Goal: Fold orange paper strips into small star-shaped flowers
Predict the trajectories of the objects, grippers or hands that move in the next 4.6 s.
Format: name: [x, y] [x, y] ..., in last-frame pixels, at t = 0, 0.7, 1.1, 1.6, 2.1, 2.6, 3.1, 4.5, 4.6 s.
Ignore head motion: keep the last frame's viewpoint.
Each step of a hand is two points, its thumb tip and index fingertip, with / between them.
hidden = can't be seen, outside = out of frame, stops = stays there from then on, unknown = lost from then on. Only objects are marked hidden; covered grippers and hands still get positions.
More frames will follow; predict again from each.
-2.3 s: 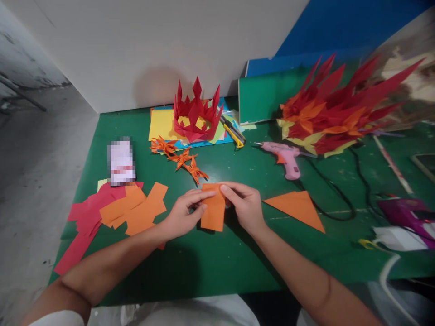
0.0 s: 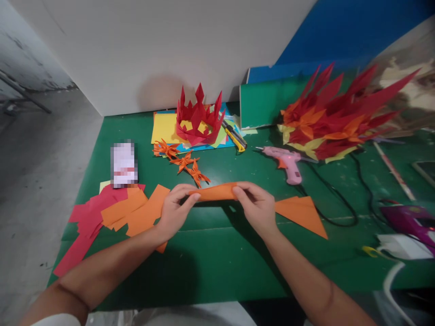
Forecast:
folded orange paper sheet: [216, 193] [209, 196] [211, 195] [212, 201] [211, 194] [211, 196] [210, 194] stops
left hand: [199, 193]/[200, 198] [199, 192]/[198, 183] [198, 202]/[209, 199] [208, 211]/[210, 213] [202, 203]/[200, 206] [202, 201]/[196, 206] [202, 200]/[198, 202] stops
right hand: [233, 187]/[231, 186] [225, 194]/[225, 197] [224, 206]/[222, 209] [224, 209]/[223, 215] [222, 202]/[220, 202] [223, 200]/[226, 205] [222, 200]/[227, 204] stops

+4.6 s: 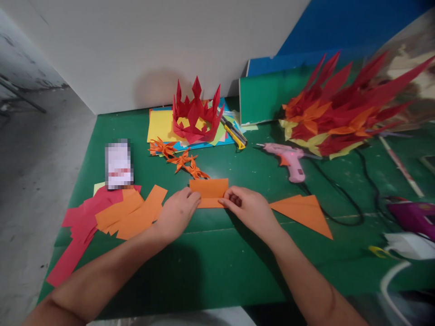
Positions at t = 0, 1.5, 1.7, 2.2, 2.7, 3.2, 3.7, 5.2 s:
folded orange paper sheet: [209, 193] [210, 195] [210, 195] [210, 196] [212, 197] [213, 202] stops
left hand: [198, 199]/[195, 203] [199, 219]/[211, 207] [201, 219]/[211, 207] [200, 222]/[210, 207] [204, 223]/[214, 209] [207, 228]/[216, 212] stops
right hand: [220, 198]/[228, 204] [225, 211]/[231, 215] [221, 213]/[218, 209] [225, 208]/[223, 212] [228, 196]/[223, 184] [225, 193]/[217, 192] [222, 204]/[217, 204] [232, 201]/[220, 197]

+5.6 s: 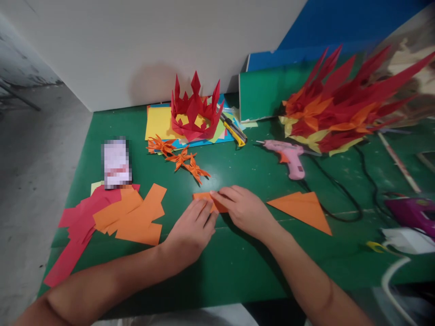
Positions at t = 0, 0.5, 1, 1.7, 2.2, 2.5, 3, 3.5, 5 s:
folded orange paper sheet: [213, 202] [209, 200] [214, 201] [217, 205] [216, 206] [207, 209] stops
left hand: [213, 226]/[215, 210] [219, 235]/[215, 213] [217, 231]/[217, 212] [204, 209]/[207, 208] [199, 196]/[208, 194] [202, 197]/[203, 192] [205, 200]/[208, 195] [202, 193]/[202, 182] [203, 201]/[212, 197]
right hand: [226, 201]/[211, 194] [209, 205]/[193, 196] [248, 190]/[235, 195] [221, 203]/[210, 189] [222, 203]/[216, 206] [222, 218]/[204, 215] [216, 214]/[201, 215] [218, 212]/[201, 215] [214, 217]/[206, 216]

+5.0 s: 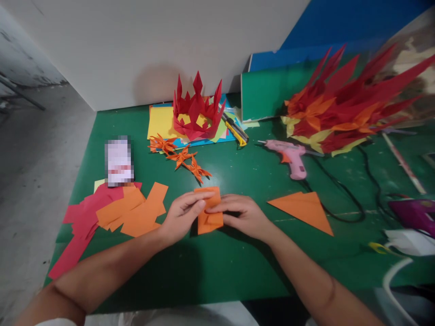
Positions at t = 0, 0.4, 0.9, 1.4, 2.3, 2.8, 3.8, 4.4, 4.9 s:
folded orange paper sheet: [209, 210] [211, 200] [211, 200] [206, 213] [216, 209] [216, 206] [210, 215] [208, 209] [220, 199]
left hand: [204, 200]/[213, 196] [215, 216]/[216, 198] [209, 204]/[215, 198] [212, 205]/[208, 202] [211, 205]/[207, 209] [209, 203]/[203, 208] [210, 206]/[203, 198] [205, 198]/[208, 194] [206, 201]/[212, 197]
right hand: [214, 215]/[207, 214] [216, 203]/[222, 205] [213, 205]/[220, 200] [211, 208]/[221, 215] [219, 201]/[221, 204] [221, 197]/[224, 200] [217, 202]/[217, 207] [221, 203]/[222, 204] [226, 194]/[223, 196]

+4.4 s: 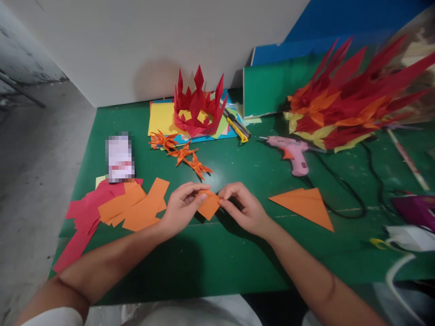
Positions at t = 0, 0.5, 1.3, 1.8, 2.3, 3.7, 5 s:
folded orange paper sheet: [209, 205] [221, 195] [218, 187] [219, 195] [217, 196] [211, 181] [212, 182]
left hand: [207, 194]/[210, 190] [208, 197]/[213, 193] [205, 194]/[203, 190] [205, 199]/[209, 197] [209, 199]/[206, 202] [208, 194]/[207, 187] [209, 194]/[202, 199]
right hand: [222, 199]/[223, 200] [227, 190]/[225, 192] [221, 194]/[226, 189] [228, 193]/[222, 199] [220, 200]/[217, 200] [218, 198]/[222, 195] [220, 193]/[226, 195]

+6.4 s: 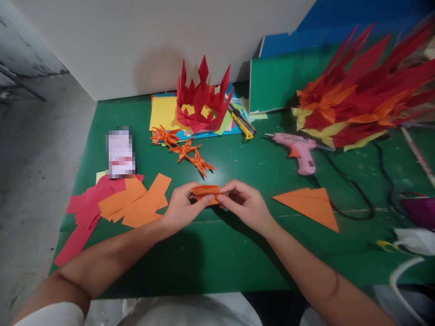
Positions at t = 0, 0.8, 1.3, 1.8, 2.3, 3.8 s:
folded orange paper sheet: [207, 194] [205, 192] [206, 193] [211, 194] [216, 194] [217, 202]
left hand: [212, 196]/[210, 196] [213, 193]/[208, 194] [214, 194]/[209, 193] [216, 200]/[215, 196] [220, 200]/[218, 193] [211, 192]/[205, 190]
right hand: [218, 197]/[219, 194] [217, 200]/[223, 205] [217, 202]/[215, 199] [219, 197]/[223, 199] [222, 194]/[230, 198] [220, 195]/[215, 190]

